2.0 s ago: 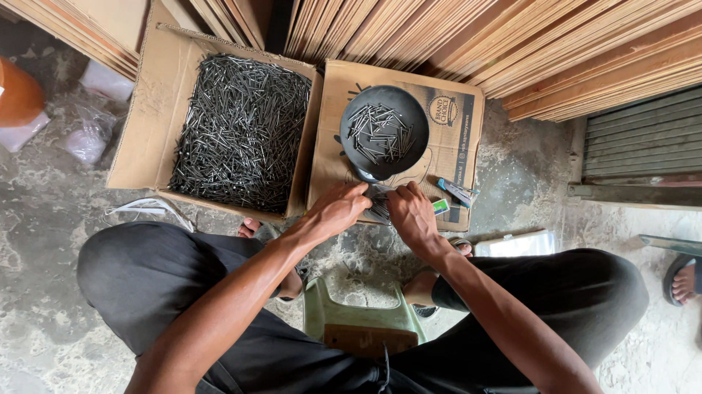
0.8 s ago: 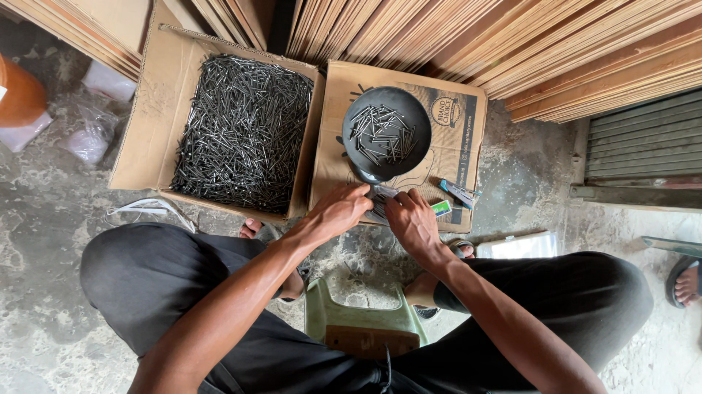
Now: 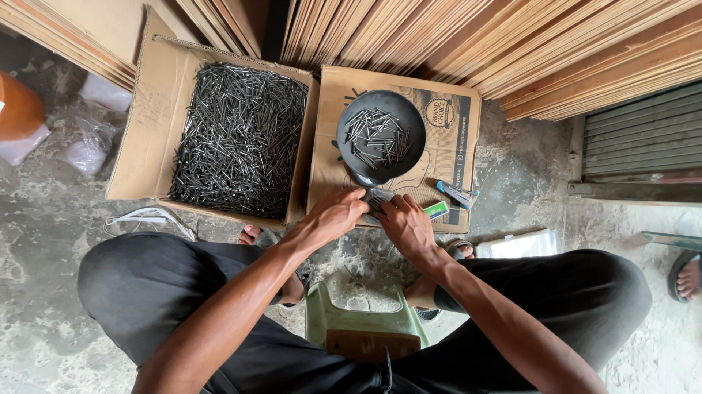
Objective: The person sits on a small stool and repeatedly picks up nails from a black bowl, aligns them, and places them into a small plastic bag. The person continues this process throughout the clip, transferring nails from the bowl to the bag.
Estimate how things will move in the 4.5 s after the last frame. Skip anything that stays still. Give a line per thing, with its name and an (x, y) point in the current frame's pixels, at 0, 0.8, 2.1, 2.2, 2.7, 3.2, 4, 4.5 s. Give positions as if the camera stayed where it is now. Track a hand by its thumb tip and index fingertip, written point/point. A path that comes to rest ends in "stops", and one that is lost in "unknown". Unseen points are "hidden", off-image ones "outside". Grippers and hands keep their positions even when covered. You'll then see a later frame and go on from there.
right hand: (378, 215)/(385, 214) (385, 148)/(387, 145) (379, 222)/(377, 213) (380, 222)/(377, 214) (382, 226)/(379, 214) (402, 152)/(392, 147) (379, 156)/(390, 147) (385, 140)/(385, 134)

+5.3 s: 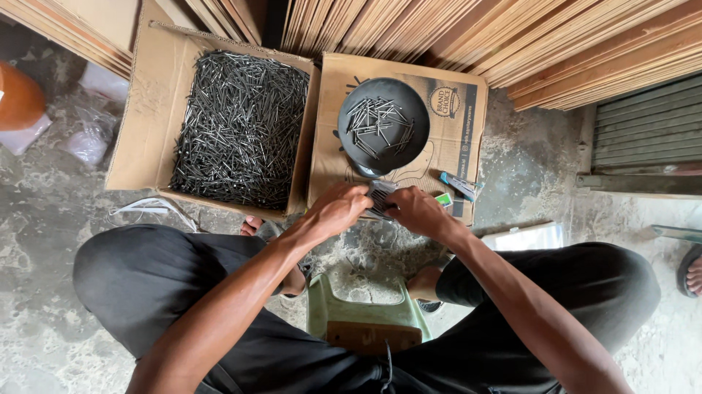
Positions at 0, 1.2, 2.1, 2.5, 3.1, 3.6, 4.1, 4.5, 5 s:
left hand: (360, 214)/(358, 216) (368, 217)/(371, 223) (362, 218)/(366, 219) (361, 212)/(362, 215) (361, 214)/(363, 212) (360, 214)/(362, 211) (361, 211)/(364, 211) (361, 213)/(362, 213) (374, 206)/(363, 188)
right hand: (385, 214)/(385, 209) (395, 222)/(394, 219) (396, 213)/(396, 210) (379, 208)/(389, 213) (380, 204)/(380, 198) (391, 219)/(396, 215) (389, 220)/(396, 217) (385, 206)/(393, 210) (395, 219)/(399, 227)

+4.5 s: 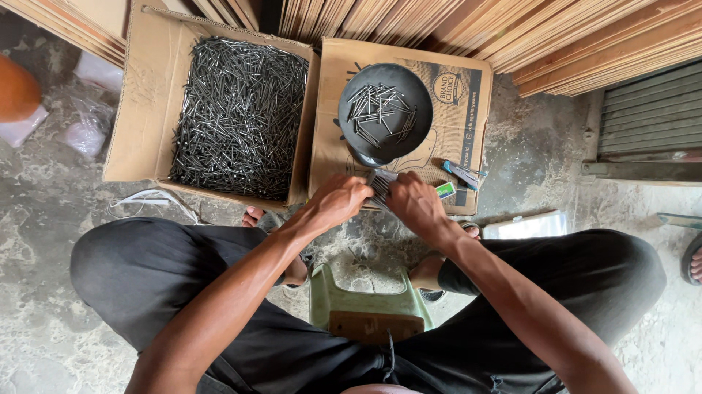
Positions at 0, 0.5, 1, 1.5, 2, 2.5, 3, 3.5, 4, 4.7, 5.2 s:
left hand: (363, 202)/(365, 202) (376, 195)/(365, 176) (378, 195)/(369, 199) (376, 193)/(368, 199) (375, 185)/(371, 194) (382, 172)/(379, 178) (401, 175)/(383, 165) (395, 164)/(387, 162) (376, 188)/(369, 196) (365, 185)/(381, 155) (366, 200)/(369, 184)
right hand: (388, 195)/(396, 199) (397, 208)/(402, 216) (402, 195)/(408, 200) (401, 193)/(409, 202) (405, 190)/(402, 184) (397, 201)/(398, 195) (392, 202)/(384, 185) (389, 186)/(377, 187) (405, 196)/(404, 185) (371, 145)/(376, 135) (369, 135)/(378, 133)

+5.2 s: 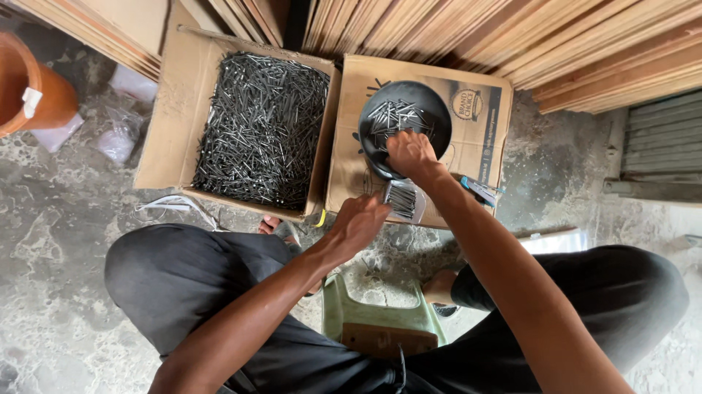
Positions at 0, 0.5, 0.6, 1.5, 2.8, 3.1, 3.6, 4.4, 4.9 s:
left hand: (384, 216)/(387, 199) (386, 210)/(383, 208) (388, 209)/(384, 208) (386, 208)/(385, 218) (382, 216)/(375, 224) (383, 216)/(375, 224) (382, 207)/(380, 220) (383, 207)/(386, 212) (386, 207)/(384, 213)
right hand: (388, 151)/(397, 149) (404, 201)/(417, 204) (403, 209)/(417, 209) (398, 180)/(407, 180) (389, 146)/(389, 140) (387, 146)/(395, 141) (407, 134)/(408, 126) (418, 148)/(415, 136) (410, 208)/(405, 204)

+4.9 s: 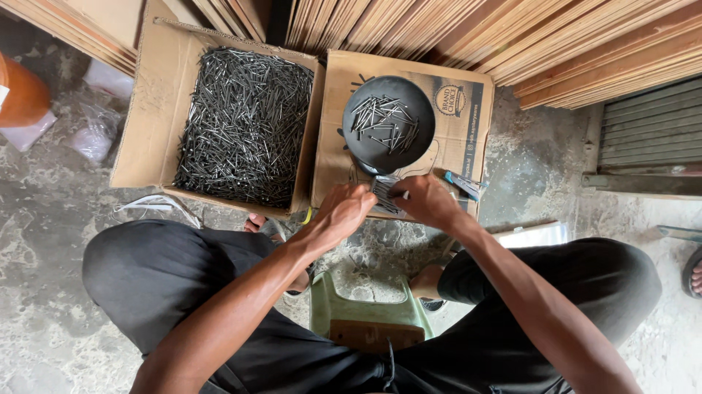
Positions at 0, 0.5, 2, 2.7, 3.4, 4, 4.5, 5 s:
right hand: (393, 203)/(389, 198) (397, 197)/(396, 198) (395, 122)/(396, 112) (390, 193)/(389, 198) (396, 192)/(395, 197) (397, 193)/(394, 197) (409, 149)/(400, 138) (389, 143)/(395, 135)

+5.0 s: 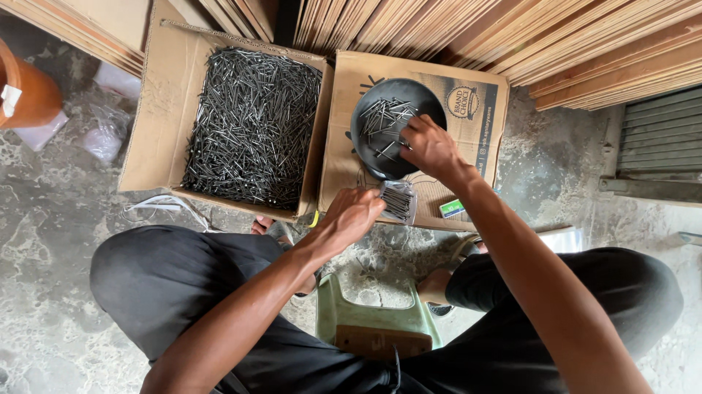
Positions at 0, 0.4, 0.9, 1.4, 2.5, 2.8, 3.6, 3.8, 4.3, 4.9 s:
left hand: (381, 211)/(377, 214) (378, 206)/(377, 211) (382, 214)/(378, 221) (379, 218)/(371, 227) (379, 211)/(376, 220) (380, 212)/(377, 219) (380, 208)/(378, 214) (379, 209)/(378, 214) (380, 203)/(380, 208) (380, 219)/(378, 221)
right hand: (400, 148)/(406, 140) (407, 205)/(403, 201) (400, 221)/(400, 212) (397, 216)/(400, 214) (418, 155)/(414, 141) (410, 155)/(409, 146) (420, 138)/(413, 137) (420, 143)/(412, 139) (406, 190)/(402, 187) (403, 206)/(402, 201)

